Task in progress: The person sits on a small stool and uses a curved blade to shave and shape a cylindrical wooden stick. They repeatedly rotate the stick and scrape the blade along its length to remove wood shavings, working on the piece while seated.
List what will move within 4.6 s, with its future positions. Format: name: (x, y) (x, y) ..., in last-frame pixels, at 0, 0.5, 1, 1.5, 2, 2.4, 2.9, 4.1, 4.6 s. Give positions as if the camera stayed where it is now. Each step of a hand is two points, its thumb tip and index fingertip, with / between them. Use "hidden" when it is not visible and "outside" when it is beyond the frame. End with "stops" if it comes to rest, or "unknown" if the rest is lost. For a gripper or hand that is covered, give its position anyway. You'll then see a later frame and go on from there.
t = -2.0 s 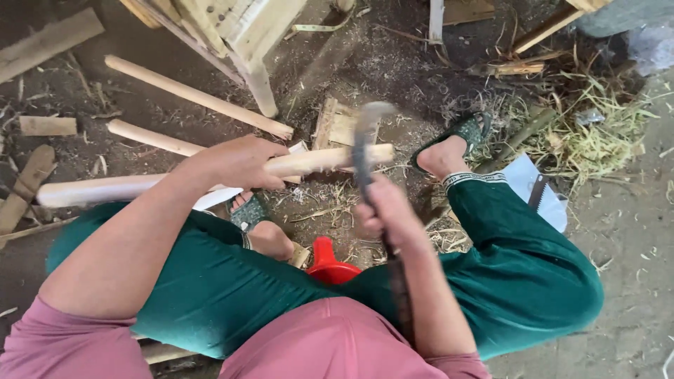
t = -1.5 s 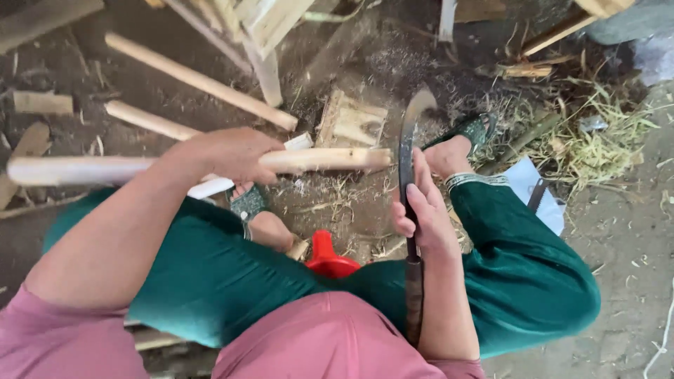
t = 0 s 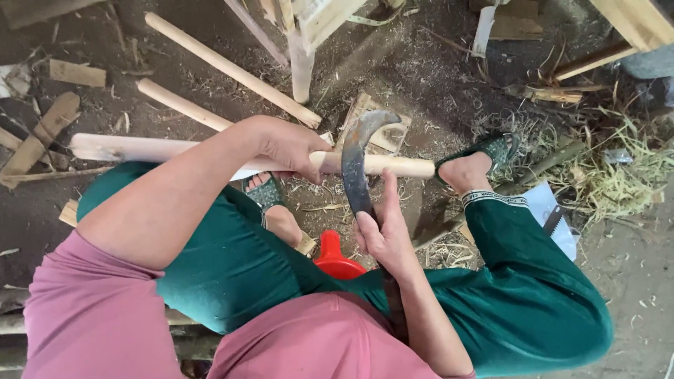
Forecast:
peeled round wooden stick: (253, 158) (265, 164) (249, 159) (251, 158) (270, 157) (238, 151) (251, 140) (249, 162) (261, 157)
curved billhook blade with long handle: (374, 232) (381, 225) (367, 231) (362, 233) (405, 230) (435, 228) (375, 230) (358, 238) (434, 230)
left hand: (318, 183)/(317, 176) (325, 182)/(328, 174) (316, 169)/(313, 167) (313, 184)/(298, 180) (311, 168)/(315, 166) (299, 171)/(301, 159) (315, 157)/(322, 144) (299, 185)/(298, 178) (284, 171)/(279, 169)
right hand: (363, 215)/(386, 170) (363, 211)/(376, 166) (363, 213)/(353, 196) (356, 212)/(345, 206) (399, 214)/(399, 193) (440, 187)/(437, 182) (367, 201)/(360, 194) (350, 217)/(340, 208) (438, 200)/(434, 173)

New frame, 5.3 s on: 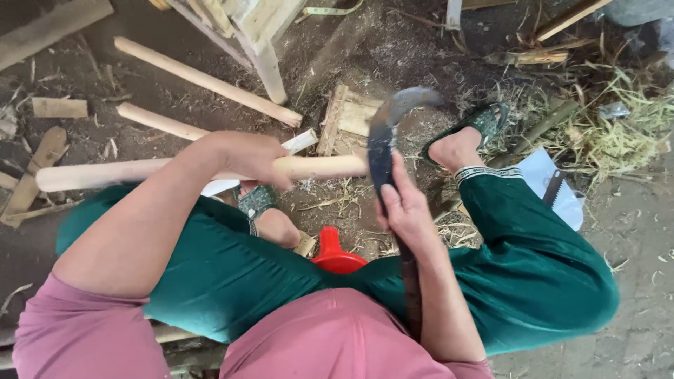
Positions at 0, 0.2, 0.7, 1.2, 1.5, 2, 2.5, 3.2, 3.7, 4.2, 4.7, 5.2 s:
peeled round wooden stick: (211, 171) (219, 167) (245, 163) (267, 167) (276, 169) (277, 144) (327, 97) (347, 70) (348, 76) (353, 66) (360, 71) (364, 64)
curved billhook blade with long handle: (396, 216) (407, 208) (358, 220) (344, 224) (344, 224) (454, 215) (416, 208) (354, 180) (355, 188) (366, 176) (362, 174) (368, 184)
left hand: (285, 187)/(274, 187) (295, 180)/(282, 178) (301, 173)/(299, 177) (311, 178)/(305, 177) (310, 178)/(307, 176) (313, 154)/(314, 146) (340, 81)/(340, 45) (282, 2)/(282, 26) (328, 55)/(320, 21) (339, 16)/outside (324, 27)/outside (349, 47)/outside
right hand: (387, 185)/(393, 148) (400, 181)/(408, 146) (345, 212)/(369, 156) (328, 213)/(350, 160) (326, 213)/(328, 168) (461, 191)/(495, 159) (415, 173)/(412, 138) (336, 163)/(338, 141) (337, 187)/(331, 150) (352, 168)/(350, 154) (352, 163)/(346, 151) (361, 189)/(356, 150)

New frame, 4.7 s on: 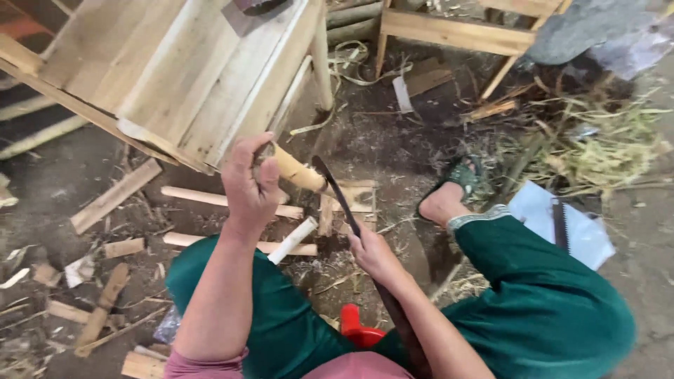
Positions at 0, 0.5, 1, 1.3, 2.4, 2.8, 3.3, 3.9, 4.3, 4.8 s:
peeled round wooden stick: (309, 179) (315, 172) (321, 174) (322, 172) (317, 182) (317, 180) (320, 174) (316, 168) stops
curved billhook blade with long handle: (363, 244) (362, 253) (357, 251) (361, 254) (364, 254) (363, 248) (368, 247) (345, 247) (354, 245) (350, 241)
left hand: (271, 165)/(272, 139) (296, 167)/(283, 139) (286, 167)/(278, 137) (288, 169)/(276, 141) (285, 174)/(279, 145) (289, 179)/(270, 149) (280, 164)/(271, 138) (286, 155)/(270, 146) (284, 163)/(277, 145) (289, 163)/(270, 145)
right hand: (350, 238)/(346, 228) (355, 259)/(346, 227) (350, 252)/(346, 226) (353, 258)/(346, 225) (351, 248)/(349, 232) (353, 245)/(351, 226) (350, 236)/(351, 219) (341, 249)/(335, 218) (345, 238)/(339, 211) (342, 245)/(336, 215)

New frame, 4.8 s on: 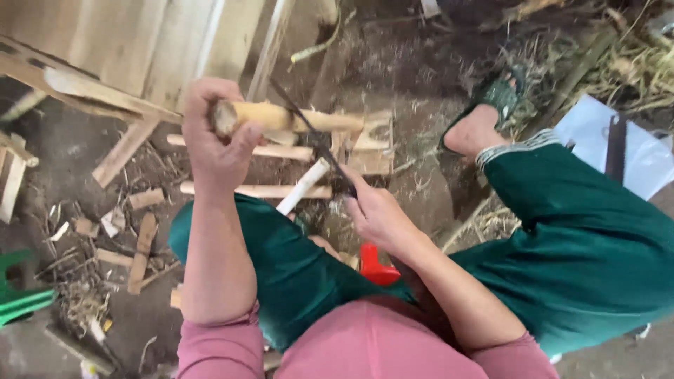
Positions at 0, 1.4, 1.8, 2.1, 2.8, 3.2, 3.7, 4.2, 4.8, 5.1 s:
peeled round wooden stick: (297, 120) (291, 141) (290, 132) (284, 131) (286, 129) (292, 132) (293, 131) (298, 117) (293, 141) (292, 132)
curved billhook blade with long handle: (356, 198) (374, 204) (380, 202) (354, 206) (379, 200) (353, 201) (349, 213) (365, 195) (352, 211) (359, 206)
left hand: (257, 120)/(236, 100) (263, 113)/(251, 121) (235, 115)/(235, 112) (243, 105)/(223, 120) (240, 129)/(240, 95) (254, 130)/(240, 99) (257, 129)/(240, 102) (264, 121)/(236, 90) (272, 148)/(252, 119) (268, 133)/(244, 105)
right hand: (347, 204)/(339, 169) (353, 198)/(358, 180) (359, 193)/(361, 181) (342, 206)/(335, 177) (356, 185)/(358, 175) (343, 204)/(332, 183) (343, 214)/(334, 184) (363, 203)/(356, 168) (346, 217)/(338, 185) (353, 205)/(345, 177)

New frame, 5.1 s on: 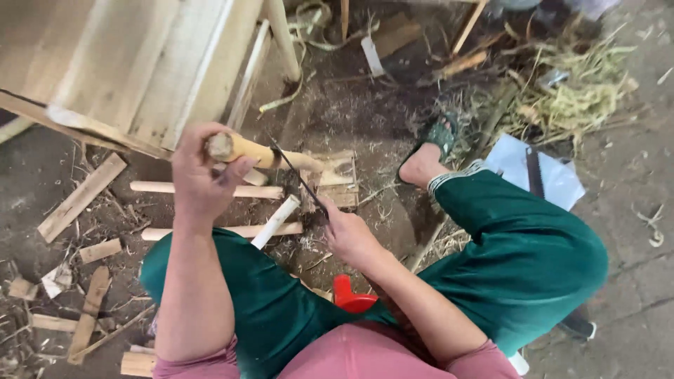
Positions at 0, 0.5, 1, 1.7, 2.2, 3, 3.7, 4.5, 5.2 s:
peeled round wooden stick: (274, 157) (267, 164) (248, 140) (266, 146) (269, 151) (268, 162) (267, 158) (259, 162) (313, 272)
curved billhook blade with long handle: (335, 226) (347, 223) (338, 198) (340, 212) (335, 221) (343, 225) (324, 228) (318, 230) (376, 232)
left hand: (253, 157)/(230, 134) (260, 145)/(235, 121) (250, 114)/(220, 90) (231, 111)/(206, 126) (211, 113)/(202, 123) (229, 137)/(223, 146) (221, 139)/(238, 147) (227, 144)/(226, 151) (306, 266)/(302, 253)
right hand: (329, 225)/(320, 200) (330, 221)/(319, 201) (322, 191)/(316, 176) (328, 209)/(326, 190) (322, 219)/(319, 197) (328, 220)/(326, 207) (320, 228)/(314, 203) (313, 233)/(303, 206) (359, 205)/(354, 208)

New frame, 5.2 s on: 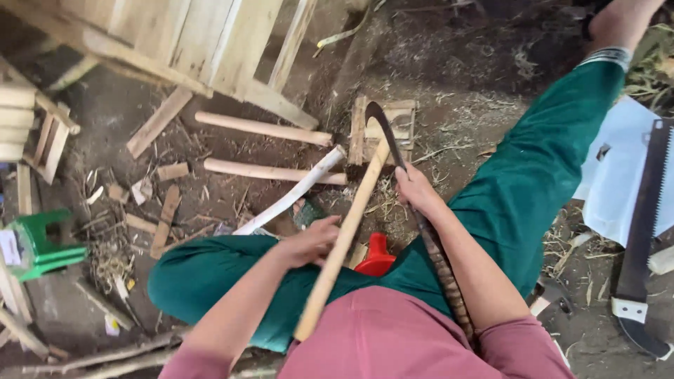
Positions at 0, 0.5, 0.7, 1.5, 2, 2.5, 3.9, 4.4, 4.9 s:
peeled round wooden stick: (344, 237) (296, 233) (278, 243) (269, 213) (265, 196) (269, 199) (281, 195) (301, 177) (279, 199)
curved billhook blade with long handle: (415, 200) (416, 219) (342, 261) (341, 251) (367, 221) (376, 223) (382, 224) (465, 188) (412, 209)
left hand: (337, 232)/(335, 216) (304, 249)/(309, 239) (278, 263)/(272, 263) (281, 228)/(273, 216) (283, 204)/(280, 189) (289, 198)/(286, 188) (299, 191)/(301, 187) (301, 190)/(300, 173) (298, 203)/(300, 190)
right hand: (399, 170)/(394, 172) (406, 222)/(391, 194) (331, 250)/(335, 260) (336, 236)/(329, 245) (355, 213)/(353, 203) (360, 209)/(357, 196) (369, 209)/(361, 202) (449, 145)/(446, 146) (390, 176)/(389, 181)

